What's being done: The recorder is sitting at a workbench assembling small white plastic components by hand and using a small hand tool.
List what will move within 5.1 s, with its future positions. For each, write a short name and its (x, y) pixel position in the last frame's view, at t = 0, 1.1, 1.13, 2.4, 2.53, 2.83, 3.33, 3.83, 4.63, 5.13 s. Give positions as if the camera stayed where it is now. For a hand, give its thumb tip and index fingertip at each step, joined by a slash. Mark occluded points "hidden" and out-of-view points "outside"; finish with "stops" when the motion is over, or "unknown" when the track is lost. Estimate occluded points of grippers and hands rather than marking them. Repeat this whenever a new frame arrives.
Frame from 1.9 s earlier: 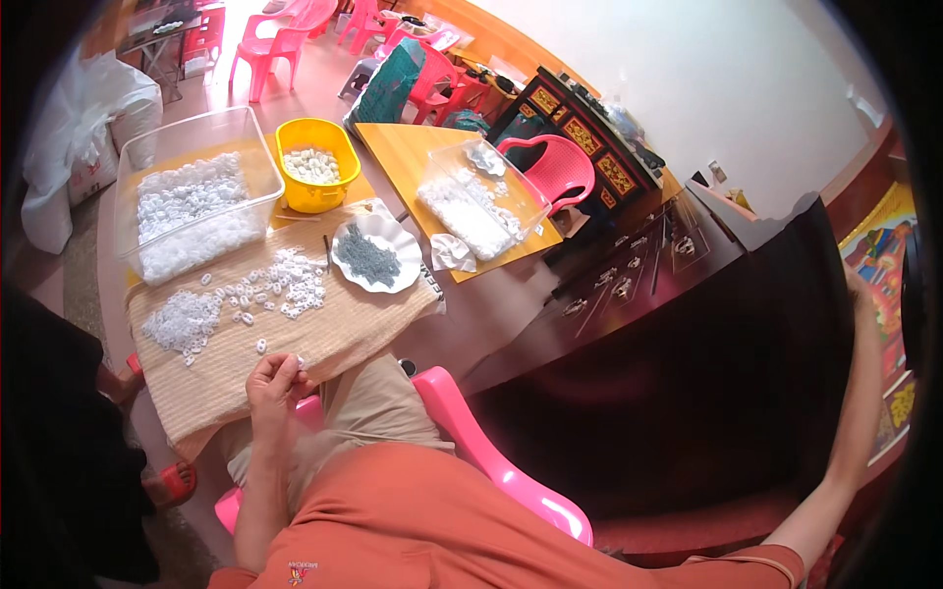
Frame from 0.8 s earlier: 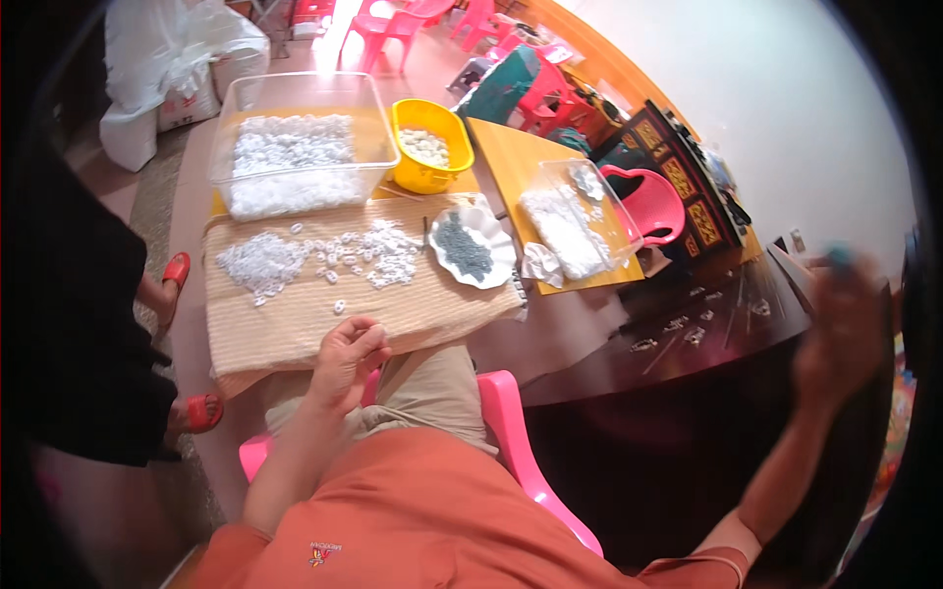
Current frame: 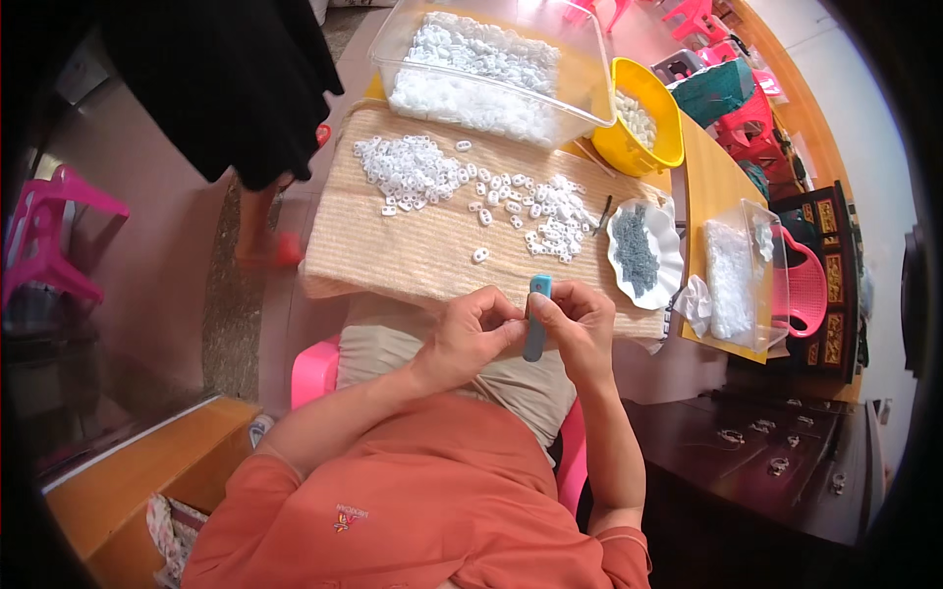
small folding knife with blue handle: (538, 312) (555, 300) (560, 297) (566, 304) (570, 302) (554, 305) (548, 305) stops
white oval plastic cord-lock housing: hidden (493, 315) (490, 307) (483, 278) (485, 280) (486, 279) (485, 280) (483, 282) (485, 286) (486, 291)
left hand: (521, 327)/(516, 323) (506, 320)/(500, 319) (504, 313)/(499, 312) (487, 281)/(492, 266) (486, 282)/(490, 266) (484, 279)/(489, 269) (483, 284)/(485, 272) (485, 285)/(484, 276) (482, 272)/(497, 281) (487, 276)/(499, 283)
right hand: (536, 298)/(537, 299) (556, 306)/(552, 289) (562, 302)/(559, 288) (558, 299)/(562, 298) (560, 295)/(563, 301) (543, 296)/(545, 306) (535, 296)/(538, 307) stops

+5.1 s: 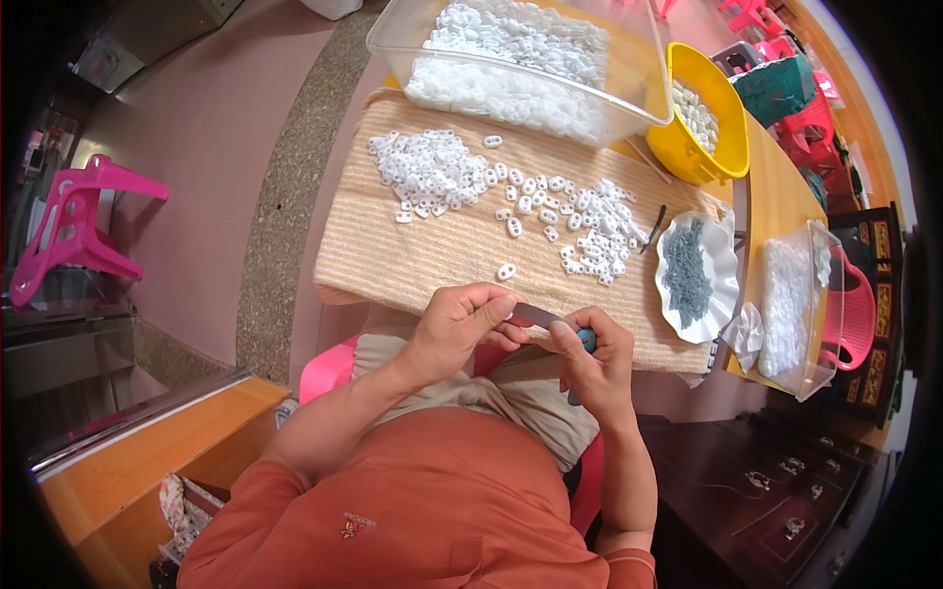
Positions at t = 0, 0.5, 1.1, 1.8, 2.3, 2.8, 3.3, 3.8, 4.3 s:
small folding knife with blue handle: (575, 334) (564, 333) (550, 342) (527, 372) (587, 347) (727, 470) hidden hidden hidden
white oval plastic cord-lock housing: (508, 314) (502, 305) (492, 291) (509, 310) (509, 314) (506, 314) (505, 325) stops
left hand: (508, 298)/(525, 304) (497, 290)/(517, 299) (483, 276)/(505, 286) (498, 296)/(522, 307) (499, 301)/(521, 308) (497, 300)/(517, 304) (500, 309)/(514, 314) (503, 315)/(518, 320) (504, 306)/(520, 311)
right hand: (558, 327)/(560, 336) (546, 326)/(559, 332) (547, 338)/(553, 333) (491, 375)/(512, 344) (558, 328)/(568, 324) (606, 325)/(620, 296) (710, 455)/(723, 422) unknown

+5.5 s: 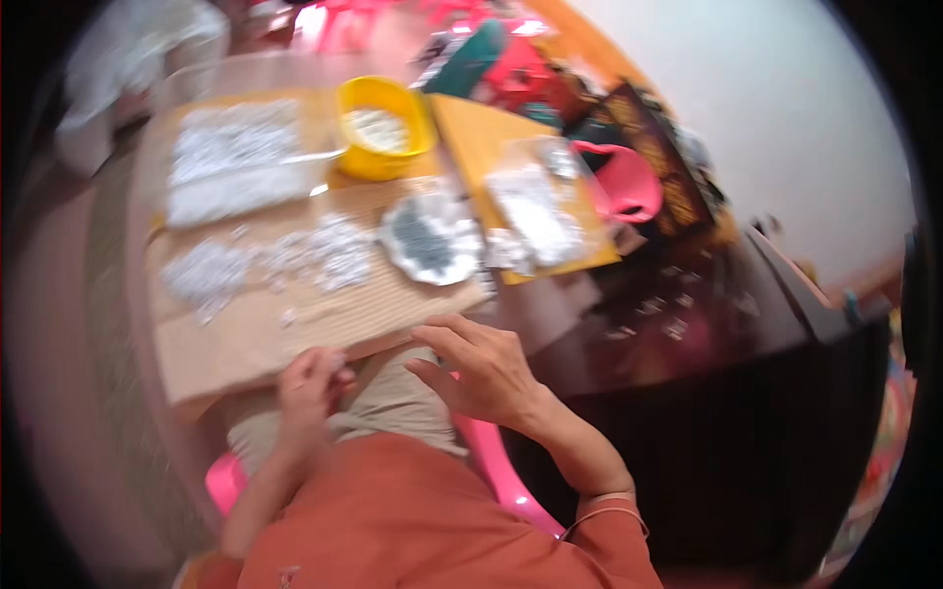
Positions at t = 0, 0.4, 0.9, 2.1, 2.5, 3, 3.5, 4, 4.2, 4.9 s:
white oval plastic cord-lock housing: (337, 359) (324, 352) (310, 344) (306, 342) (306, 343) (315, 347) (315, 346) (313, 344) (314, 344) (303, 346)
left hand: (318, 359)/(332, 360) (313, 348)/(319, 344) (307, 347)/(309, 339) (299, 342)/(301, 335) (301, 343)/(303, 335) (307, 344)/(304, 343) (310, 344)/(306, 343) (309, 344)/(308, 342) (310, 345)/(310, 343) (296, 342)/(293, 334)
right hand: (437, 360)/(442, 328) (327, 362)/(310, 342) (320, 345)/(312, 341) (323, 338)/(317, 332) (327, 338)/(318, 331) (327, 352)/(315, 341) (328, 353)/(316, 342) (326, 348)/(320, 339) (327, 347)/(322, 338) (332, 335)/(325, 328)

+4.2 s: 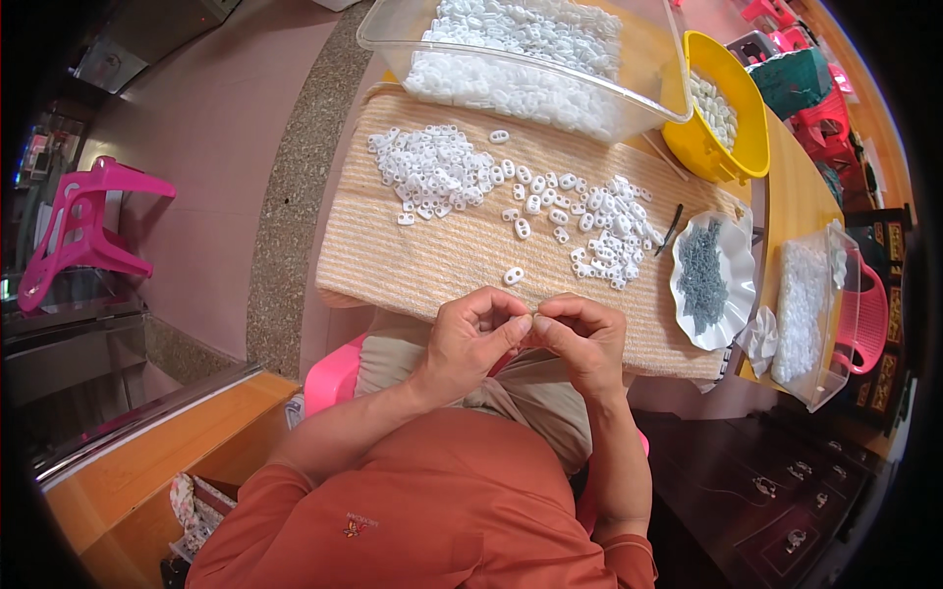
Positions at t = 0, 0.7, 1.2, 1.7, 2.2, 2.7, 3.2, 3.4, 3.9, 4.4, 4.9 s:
white oval plastic cord-lock housing: (530, 317) (517, 319) (511, 305) (519, 316) (520, 320) (523, 324) (524, 325) (525, 326) (523, 325) (521, 321) (512, 315)
left hand: (525, 322)/(526, 317) (512, 310)/(515, 297) (512, 313)/(515, 295) (520, 331)/(521, 303) (520, 335)/(522, 306) (523, 338)/(528, 309) (523, 345)/(528, 309) (523, 344)/(530, 308) (524, 344)/(527, 309) (522, 338)/(526, 307) (499, 326)/(522, 298)
right hand: (542, 324)/(543, 311) (555, 316)/(553, 302) (551, 318)/(550, 303) (547, 320)/(547, 304) (546, 321)/(545, 306) (543, 327)/(541, 311) (543, 325)/(540, 311) (543, 325)/(541, 311) (549, 320)/(549, 309) (552, 317)/(549, 307) (563, 320)/(565, 298)

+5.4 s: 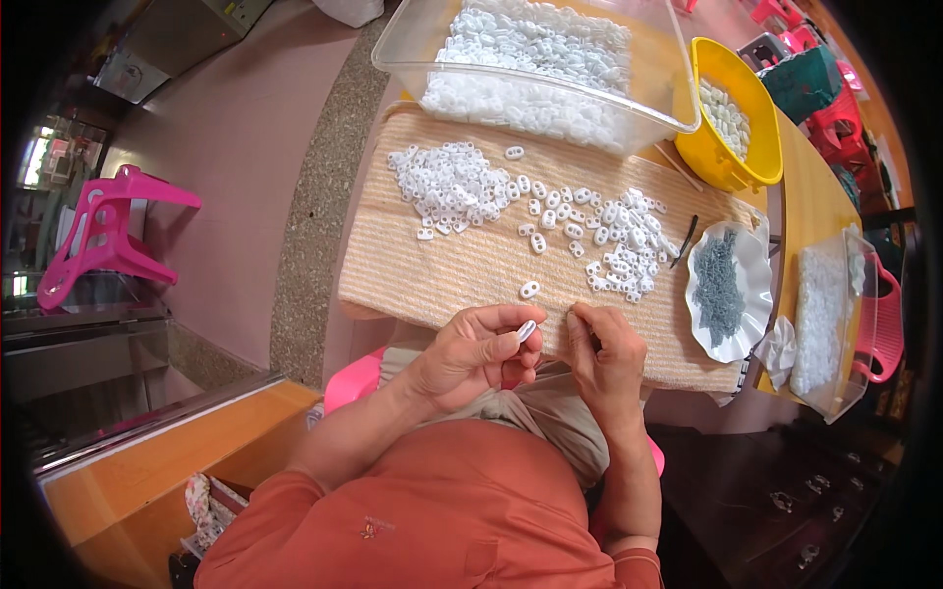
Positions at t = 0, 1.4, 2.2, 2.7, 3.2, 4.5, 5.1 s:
black tweezers: (685, 240) (685, 240) (689, 220) (639, 289) (588, 353) (577, 358) (567, 371)
left hand: (507, 338)/(539, 313) (530, 355)/(546, 327) (525, 345)/(541, 322) (513, 328)/(534, 312) (510, 324)/(532, 315) (514, 328)/(536, 319) (518, 334)/(535, 323)
right hand: (580, 328)/(581, 323) (701, 214)/(701, 207) (700, 204)/(703, 184) (638, 298)/(624, 282) (609, 363)/(598, 342) (577, 373)/(579, 353) (538, 366)/(546, 350)

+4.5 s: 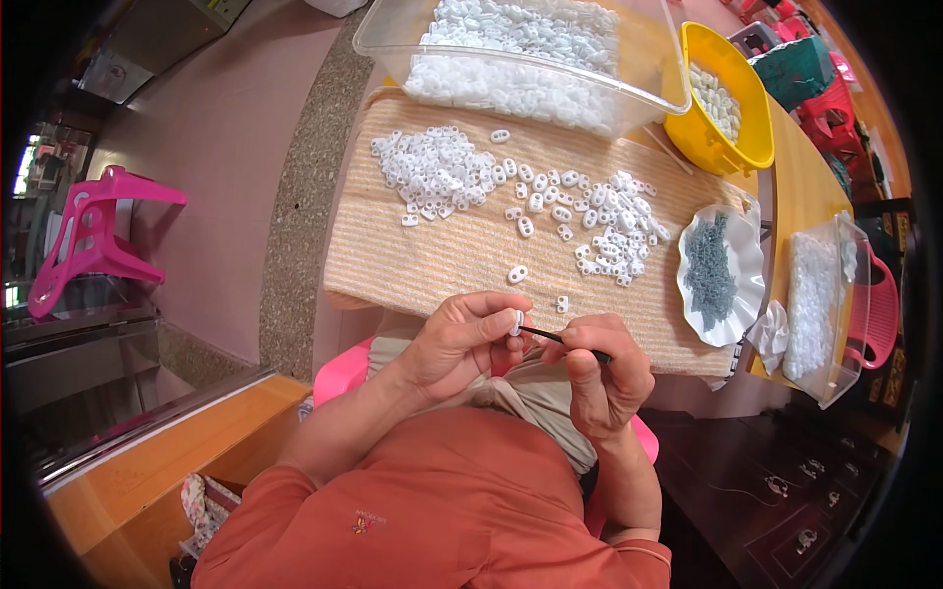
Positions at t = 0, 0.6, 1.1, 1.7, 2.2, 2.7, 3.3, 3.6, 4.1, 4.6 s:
black tweezers: (567, 343) (557, 356) (522, 345) (548, 361) (530, 355) (542, 352) (559, 337) (567, 331) (563, 346) (561, 347)
right hand: (568, 359)/(569, 338) (528, 352)/(536, 335) (519, 350)/(522, 346) (528, 346)/(535, 332) (523, 352)/(525, 336) (524, 341)/(533, 330) (535, 335)/(528, 340) (538, 337)/(535, 330) (546, 339)/(544, 347) (543, 336)/(544, 336)

